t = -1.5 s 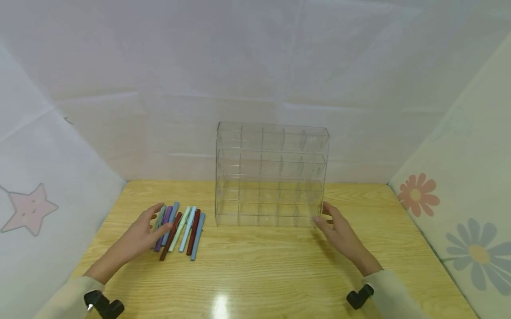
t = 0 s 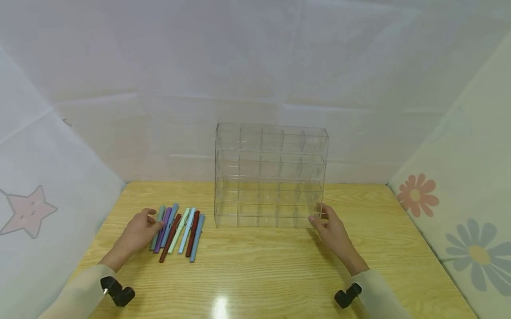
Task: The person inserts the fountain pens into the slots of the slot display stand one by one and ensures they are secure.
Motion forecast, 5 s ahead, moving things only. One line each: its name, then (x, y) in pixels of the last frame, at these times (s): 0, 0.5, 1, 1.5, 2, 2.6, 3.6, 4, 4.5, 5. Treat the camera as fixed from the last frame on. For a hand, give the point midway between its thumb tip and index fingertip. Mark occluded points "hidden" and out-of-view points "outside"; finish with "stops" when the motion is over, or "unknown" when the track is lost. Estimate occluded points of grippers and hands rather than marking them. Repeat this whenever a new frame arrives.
gray-green fountain pen: (157, 228) (157, 228) (157, 228) (154, 229) (154, 231) (149, 230) (158, 214) (172, 207) (187, 205) (201, 204)
left hand: (152, 216) (154, 215) (153, 216) (149, 220) (151, 227) (149, 226) (155, 204) (167, 202) (180, 201) (195, 201)

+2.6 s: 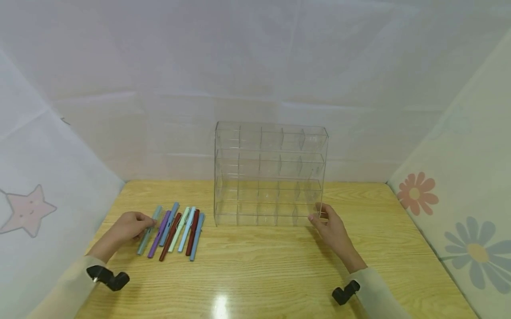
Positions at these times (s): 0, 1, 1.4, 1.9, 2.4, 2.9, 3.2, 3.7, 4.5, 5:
gray-green fountain pen: (149, 229) (158, 213) (171, 206) (186, 204) (201, 203) (218, 203) (229, 205) (242, 205) (263, 202) (273, 202)
left hand: (149, 225) (155, 203) (167, 201) (180, 200) (194, 200) (210, 200) (220, 200) (233, 202) (255, 201) (265, 202)

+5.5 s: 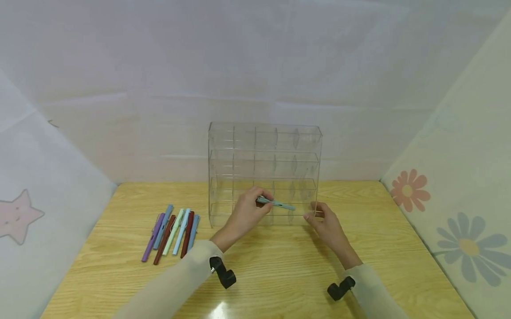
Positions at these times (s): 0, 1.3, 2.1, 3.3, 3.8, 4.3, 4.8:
gray-green fountain pen: (275, 204) (293, 211) stops
left hand: (268, 204) (285, 211) (288, 211) (230, 221) (160, 223) (149, 229) (148, 230)

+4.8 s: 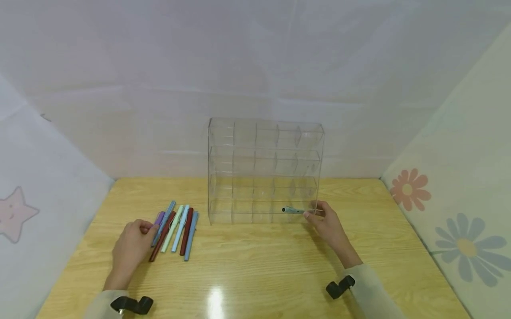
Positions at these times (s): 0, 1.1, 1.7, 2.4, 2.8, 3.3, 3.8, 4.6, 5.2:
purple fountain pen: (152, 234) (145, 237) (140, 233) (148, 225) (154, 221) (171, 219) (187, 217) (196, 215) (211, 213)
left hand: (147, 227) (142, 230) (135, 225) (141, 220) (148, 218) (164, 216) (178, 216) (187, 211) (197, 209)

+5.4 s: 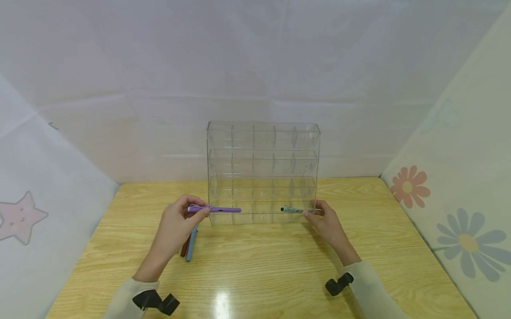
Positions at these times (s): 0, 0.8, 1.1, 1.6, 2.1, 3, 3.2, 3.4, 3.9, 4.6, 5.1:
purple fountain pen: (214, 209) (231, 206) (237, 206) (249, 206) (257, 207) (269, 210) (270, 211) stops
left hand: (201, 208) (219, 203) (226, 203) (237, 204) (247, 206) (260, 210) (261, 210) (262, 209) (264, 210) (259, 211) (259, 211)

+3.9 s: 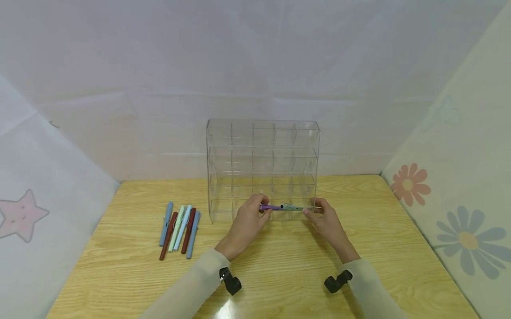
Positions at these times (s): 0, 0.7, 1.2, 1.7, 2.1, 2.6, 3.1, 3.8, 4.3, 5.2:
left hand: (264, 208) (259, 209) (259, 209) (257, 207) (255, 205) (246, 202) (227, 201) (186, 200) (164, 200) (163, 206)

